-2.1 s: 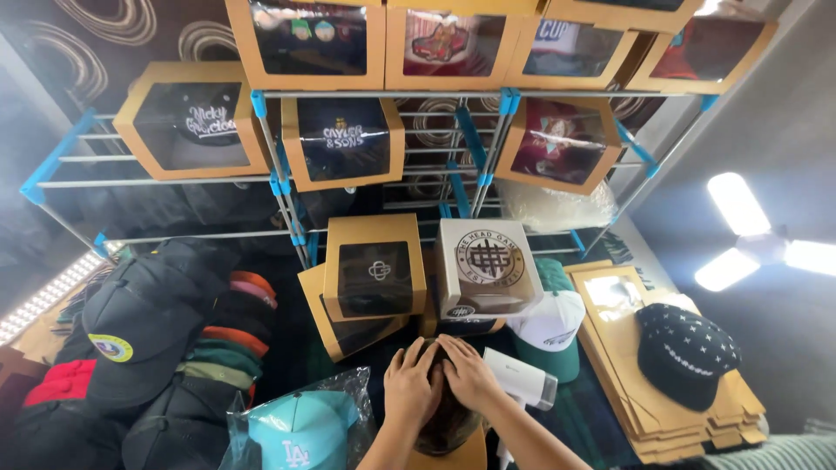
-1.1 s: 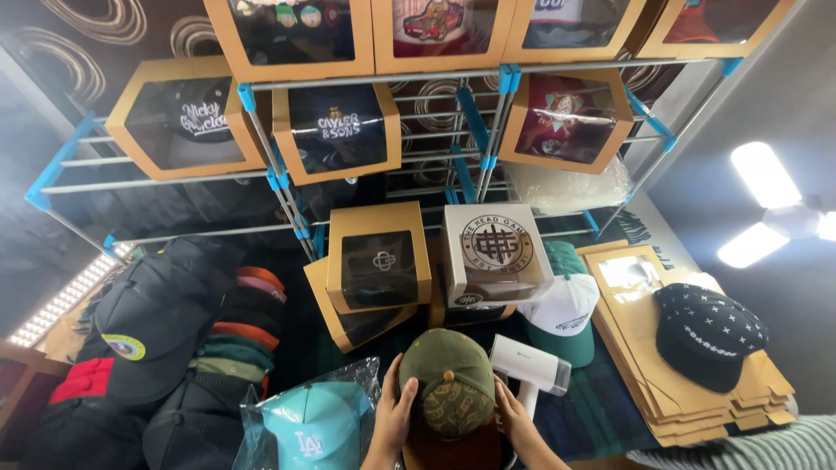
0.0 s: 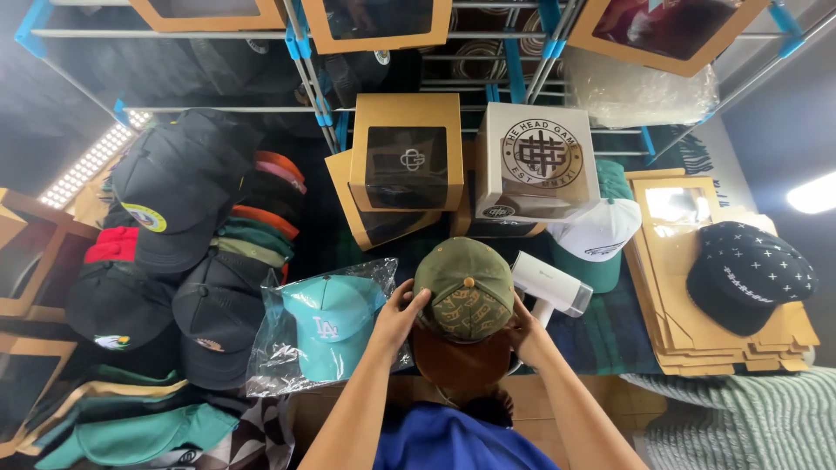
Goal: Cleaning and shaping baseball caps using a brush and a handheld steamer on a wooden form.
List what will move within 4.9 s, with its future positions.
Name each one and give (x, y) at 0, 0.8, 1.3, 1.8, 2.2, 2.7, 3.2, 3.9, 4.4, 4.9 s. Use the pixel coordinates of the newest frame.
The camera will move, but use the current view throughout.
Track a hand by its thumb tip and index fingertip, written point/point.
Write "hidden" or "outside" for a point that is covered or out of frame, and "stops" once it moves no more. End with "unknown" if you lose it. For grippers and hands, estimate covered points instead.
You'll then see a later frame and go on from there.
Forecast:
olive patterned cap with brown brim: (464, 307) (471, 293) (488, 318) (476, 357) (466, 325) (466, 331) (465, 328) (468, 323) (465, 322) (460, 320)
left hand: (432, 291)/(414, 283) (427, 296)/(409, 263) (426, 332)/(419, 279) (430, 345)/(429, 345) (413, 302)/(412, 298) (411, 301)/(411, 294) (412, 297)/(412, 295) (460, 288)/(423, 260) (425, 263)/(432, 253) (414, 249)/(437, 248)
right hand: (507, 329)/(508, 286) (528, 301)/(528, 251) (552, 296)/(539, 289) (528, 329)/(519, 323) (517, 296)/(506, 302) (520, 297)/(511, 300) (526, 289)/(521, 284) (485, 286)/(492, 259) (508, 263)/(489, 244) (524, 272)/(497, 269)

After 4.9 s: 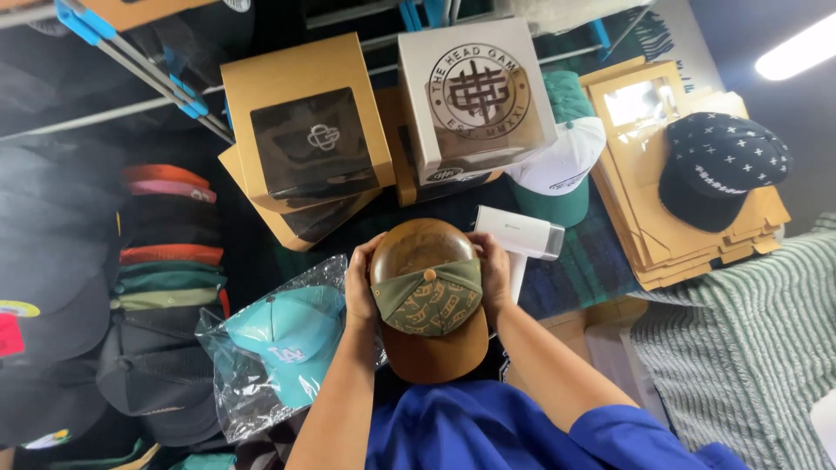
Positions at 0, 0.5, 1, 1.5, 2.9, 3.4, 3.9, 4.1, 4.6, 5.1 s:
olive patterned cap with brown brim: (431, 313) (448, 358) (507, 377) (423, 343) (421, 285) (560, 295) (700, 243) (681, 233) (491, 258) (258, 335)
turquoise LA cap in plastic bag: (287, 346) (287, 346) (287, 346) (287, 346) (278, 345) (311, 191) (399, 75) (390, 69) (405, 73) (405, 73)
left hand: (358, 252)/(386, 238) (358, 281)/(381, 266) (422, 365)/(423, 343) (365, 334)/(393, 312) (285, 416)/(280, 389) (322, 291)/(328, 275) (427, 141)/(415, 151) (416, 126)/(407, 135) (398, 302)/(412, 266) (271, 365)/(256, 347)
right hand: (489, 241)/(459, 241) (497, 263)/(474, 286) (530, 230)/(496, 263) (498, 262)/(451, 279) (517, 280)/(479, 255) (595, 274)/(542, 214) (636, 228)/(608, 206) (620, 231)/(597, 214) (536, 254)/(514, 238) (326, 338)/(343, 316)

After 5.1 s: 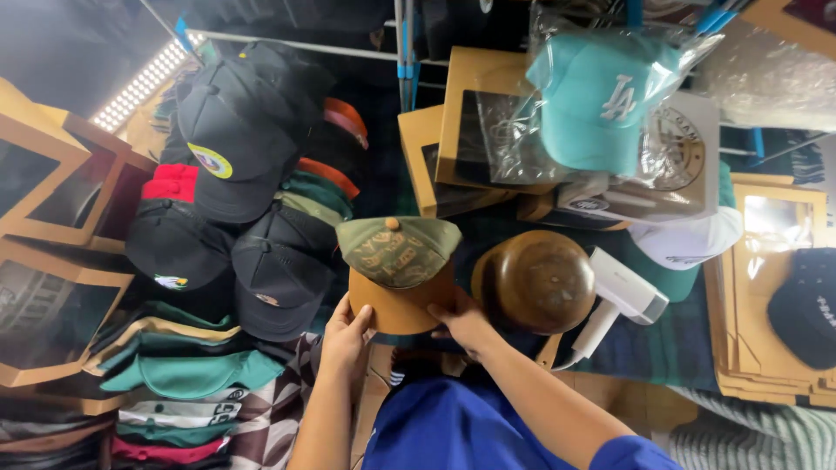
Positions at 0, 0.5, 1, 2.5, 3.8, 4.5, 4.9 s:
olive patterned cap with brown brim: (398, 269) (420, 240) (419, 239) hidden (431, 230) stops
black cap with white crosses: (806, 307) (806, 307) (806, 307) (806, 307) (692, 348) (537, 288) (544, 298)
left hand: (370, 304)/(359, 284) (390, 270)/(372, 248) (391, 301)/(381, 267) (793, 333)/(785, 301) (659, 291)/(655, 270) (479, 292)/(470, 273) (499, 336)/(484, 331)
right hand: (424, 301)/(438, 290) (444, 283)/(459, 276) (430, 306)/(433, 276) (818, 369)/(824, 367) (698, 313)/(682, 304) (582, 239)/(581, 231) (617, 233)/(602, 232)

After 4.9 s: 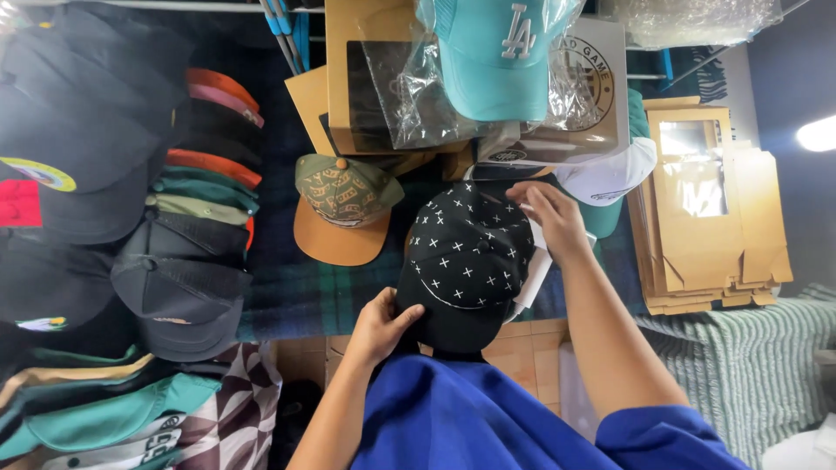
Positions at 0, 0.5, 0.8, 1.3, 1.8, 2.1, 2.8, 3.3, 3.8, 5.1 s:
black cap with white crosses: (465, 264) (469, 261) (467, 259) (478, 256) (473, 256) (464, 259) (468, 261) (483, 260) (480, 255) (472, 263)
wooden brush: hidden hidden hidden hidden hidden hidden (500, 266) (532, 266) (522, 272) (524, 223)
left hand: (429, 308)/(415, 305) (448, 308)/(427, 309) (435, 306)/(415, 307) (413, 233)/(406, 207) (422, 217)/(430, 198) (453, 318)/(406, 233) (417, 264)/(390, 225) (472, 227)/(467, 205) (447, 223)/(454, 203) (434, 226)/(432, 205)
right hand: (529, 185)/(515, 185) (515, 194)/(475, 193) (504, 203)/(474, 191) (525, 222)/(508, 202) (520, 216)/(498, 196) (484, 320)/(515, 255) (489, 295)/(485, 298) (522, 293)/(520, 288) (535, 291)/(532, 282) (534, 240)/(524, 233)

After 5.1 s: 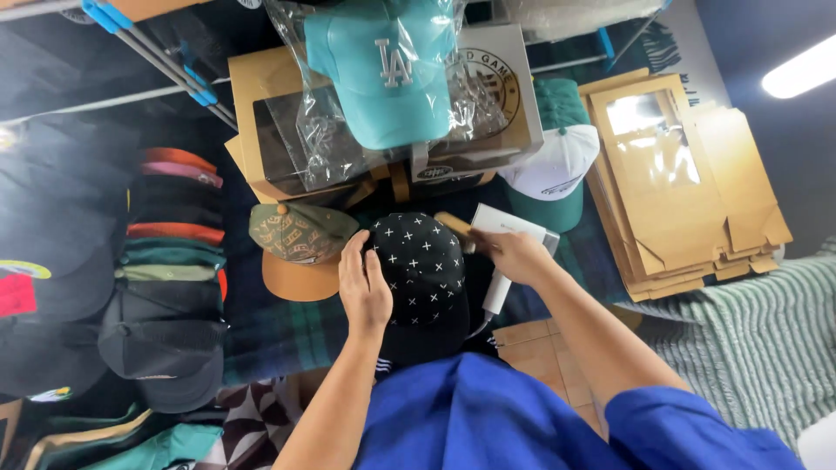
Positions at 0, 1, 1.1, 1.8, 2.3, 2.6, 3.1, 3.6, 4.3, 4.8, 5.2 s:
black cap with white crosses: (418, 279) (416, 277) (416, 282) (418, 283) (414, 281) (404, 283) (408, 278) (409, 284) (397, 285) (413, 286) (401, 282)
wooden brush: (465, 231) (422, 290) (416, 270) (477, 277) (469, 348) (447, 272) (473, 305) (471, 233) (397, 237) (380, 243) (383, 213)
left hand: (366, 252)/(365, 232) (348, 256)/(362, 237) (358, 253)/(365, 235) (392, 265)/(396, 236) (392, 265)/(396, 237) (382, 263)/(390, 239) (372, 260)/(380, 235) (372, 262)/(378, 237) (364, 292)/(366, 275) (379, 294)/(371, 257) (364, 237)/(370, 215)
right hand: (483, 245)/(476, 239) (452, 319)/(439, 299) (443, 301)/(436, 289) (472, 303)/(484, 284) (466, 382)/(479, 356) (446, 320)/(457, 295) (459, 338)/(474, 318) (480, 265)/(481, 242) (412, 278)/(410, 248) (428, 244)/(403, 223) (414, 258)/(411, 222)

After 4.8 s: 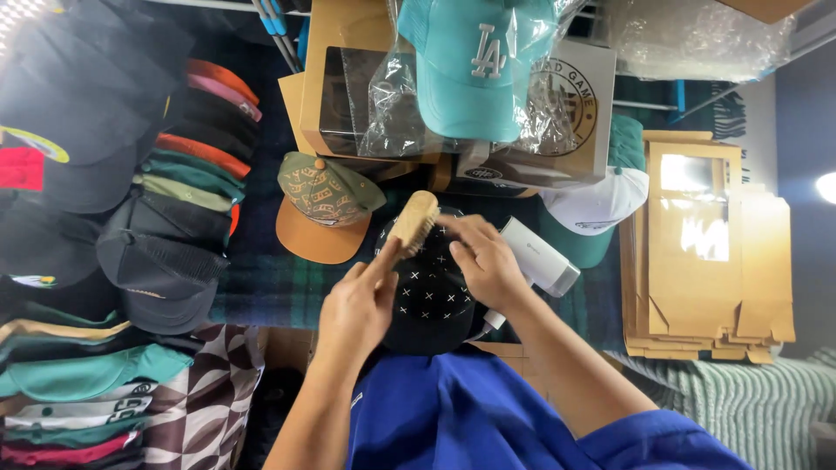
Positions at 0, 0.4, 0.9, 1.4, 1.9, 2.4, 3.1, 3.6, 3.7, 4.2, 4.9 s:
black cap with white crosses: (428, 281) (416, 273) (405, 271) (414, 273) (418, 275) (412, 270) (419, 263) (425, 271) (423, 278) stops
wooden brush: (409, 228) (417, 199) (373, 213) (376, 201) (388, 215) (349, 250) (425, 254) (375, 321) (401, 347) (388, 343) (390, 354)
left hand: (394, 279)/(396, 240) (392, 217)/(403, 197) (351, 235)/(361, 215) (350, 227)/(364, 207) (365, 250)/(367, 220) (344, 290)/(343, 257) (397, 293)/(407, 287) (394, 358)/(371, 332) (420, 387)/(396, 366) (408, 384)/(395, 357) (414, 385)/(400, 367)
right hand: (455, 244)/(437, 215) (437, 252)/(445, 217) (432, 251)/(439, 219) (472, 257)/(480, 219) (476, 255)/(472, 222) (472, 252)/(462, 226) (485, 247)/(477, 219) (469, 225)/(451, 216) (436, 223)/(419, 213) (411, 231)/(394, 222) (413, 229)/(396, 220)

